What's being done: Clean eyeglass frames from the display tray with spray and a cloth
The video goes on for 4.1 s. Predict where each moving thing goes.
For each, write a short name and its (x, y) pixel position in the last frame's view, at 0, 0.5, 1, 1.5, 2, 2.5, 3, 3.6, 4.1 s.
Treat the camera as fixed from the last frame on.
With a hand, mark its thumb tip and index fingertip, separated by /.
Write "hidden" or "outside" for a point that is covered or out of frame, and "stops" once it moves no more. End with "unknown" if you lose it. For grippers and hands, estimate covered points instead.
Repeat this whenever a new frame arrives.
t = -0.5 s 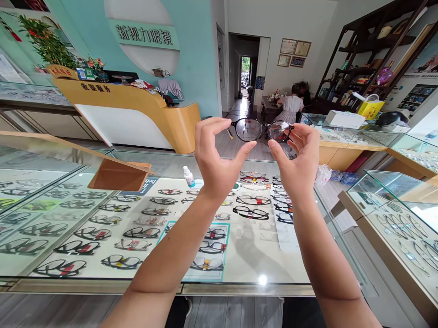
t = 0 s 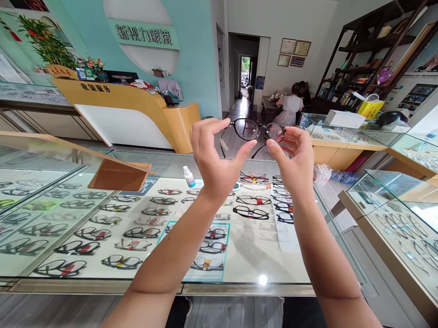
black round eyeglasses: (261, 130) (264, 130) (261, 131) (249, 174) (250, 182) (251, 184) (251, 191) (249, 191) (250, 183)
left hand: (256, 144)/(230, 122) (254, 141)/(232, 125) (254, 140)/(229, 123) (244, 184)/(222, 171) (243, 190)/(227, 177) (245, 191)/(232, 177) (252, 200)/(244, 182) (249, 200)/(240, 177) (250, 192)/(246, 193)
right hand: (268, 143)/(283, 130) (272, 141)/(292, 126) (270, 144)/(294, 122) (279, 173)/(273, 169) (275, 181)/(267, 178) (272, 184)/(266, 180) (261, 193)/(261, 199) (256, 196)/(254, 200) (256, 190)/(255, 192)

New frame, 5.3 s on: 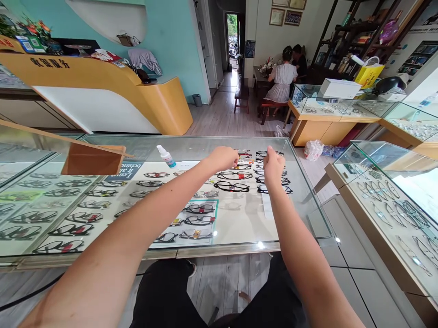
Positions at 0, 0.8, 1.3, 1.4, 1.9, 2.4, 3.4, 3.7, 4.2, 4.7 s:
clear pinkish eyeglasses: (241, 153) (242, 154) (242, 153) (242, 153) (219, 155) (221, 156) (224, 157) (223, 155) (205, 152) (215, 154)
left hand: (233, 165)/(235, 166) (236, 161)/(237, 159) (239, 158)/(238, 159) (240, 155)/(239, 156) (218, 160)/(219, 162) (218, 164)/(221, 166) (220, 166)/(221, 169) (219, 164)/(221, 168) (208, 156)/(210, 158) (216, 163)/(218, 161)
right hand: (270, 142)/(275, 163) (266, 144)/(273, 164) (266, 144)/(272, 163) (266, 144)/(273, 163) (227, 165)/(228, 169) (221, 171)/(225, 174) (251, 155)/(253, 147) (245, 157)/(252, 153) (241, 157)/(243, 163) (226, 170)/(227, 161)

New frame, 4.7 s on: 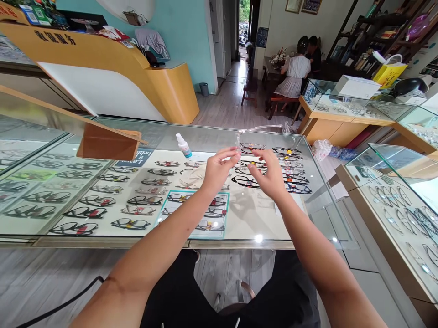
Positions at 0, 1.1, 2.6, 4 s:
clear pinkish eyeglasses: (241, 146) (259, 154) (249, 153) (257, 153)
small white spray bottle: (184, 146) (182, 146) (230, 168) (182, 147)
left hand: (241, 156)/(240, 154) (191, 145)/(188, 143) (235, 152)/(234, 173) (192, 150)/(190, 143)
right hand: (250, 164)/(251, 155) (251, 163)/(246, 160) (249, 163)/(241, 170) (259, 158)/(250, 160)

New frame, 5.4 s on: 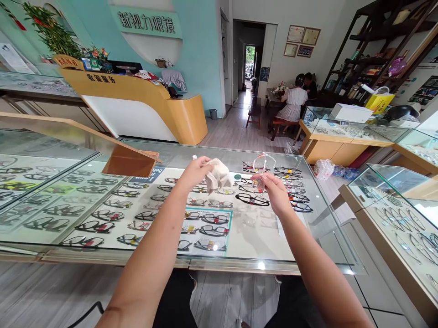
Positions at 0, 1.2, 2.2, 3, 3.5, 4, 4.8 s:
clear pinkish eyeglasses: (261, 170) (247, 186) (247, 188) (248, 184) (242, 180) (243, 180) (246, 179)
beige cleaning cloth: (218, 175) (241, 181) (244, 178) (244, 175) (239, 179) (239, 179) (244, 176)
left hand: (215, 168)/(213, 166) (241, 169)/(238, 175) (248, 179)/(245, 180) (249, 177)/(244, 182) (240, 168)/(240, 179) (243, 170)/(240, 177) (247, 178)/(247, 175)
right hand: (262, 176)/(253, 178) (247, 184)/(240, 192) (244, 188)/(237, 197) (250, 184)/(242, 191) (248, 185)/(240, 193) (245, 187)/(238, 193) (251, 184)/(245, 190)

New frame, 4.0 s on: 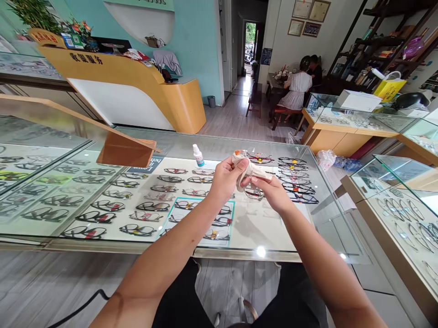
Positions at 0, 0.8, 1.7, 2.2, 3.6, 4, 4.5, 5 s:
clear pinkish eyeglasses: (248, 171) (252, 169) (247, 170) (246, 170) (248, 170) (248, 171) (268, 157) (270, 158)
beige cleaning cloth: (248, 170) (253, 167) (248, 170) (246, 171) (247, 172) (246, 171) (249, 173) (264, 186)
left hand: (250, 160)/(245, 168) (255, 169)/(253, 166) (248, 159)/(247, 171) (248, 158)/(245, 168) (248, 160)/(246, 170) (252, 163)/(247, 171) (244, 154)/(247, 161) (264, 174)/(262, 187)
right hand: (252, 178)/(244, 184) (258, 175)/(251, 181) (254, 177)/(247, 186) (254, 177)/(247, 186) (253, 177)/(246, 187) (253, 177)/(246, 189) (277, 163)/(266, 171) (275, 163)/(263, 169)

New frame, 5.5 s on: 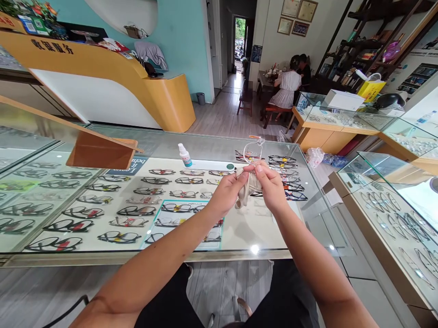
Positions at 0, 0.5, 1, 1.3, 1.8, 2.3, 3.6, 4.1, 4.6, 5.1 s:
beige cleaning cloth: (245, 189) (245, 188) (246, 186) (244, 186) (250, 182) (244, 185) (247, 183) (243, 185) (244, 186) (233, 175)
left hand: (249, 173)/(251, 183) (258, 182)/(254, 178) (256, 182)/(255, 170) (249, 172)/(252, 171) (255, 180)/(258, 172) (245, 168)/(251, 170) (250, 172)/(254, 170) (245, 168)/(251, 168) (244, 167)/(250, 169) (226, 153)/(235, 161)
right hand: (256, 167)/(243, 171) (255, 167)/(243, 170) (256, 167)/(243, 168) (252, 171)/(241, 181) (259, 166)/(248, 165) (253, 170)/(241, 170) (255, 167)/(244, 166) (253, 168)/(242, 167) (251, 168)/(240, 170) (257, 169)/(246, 173)

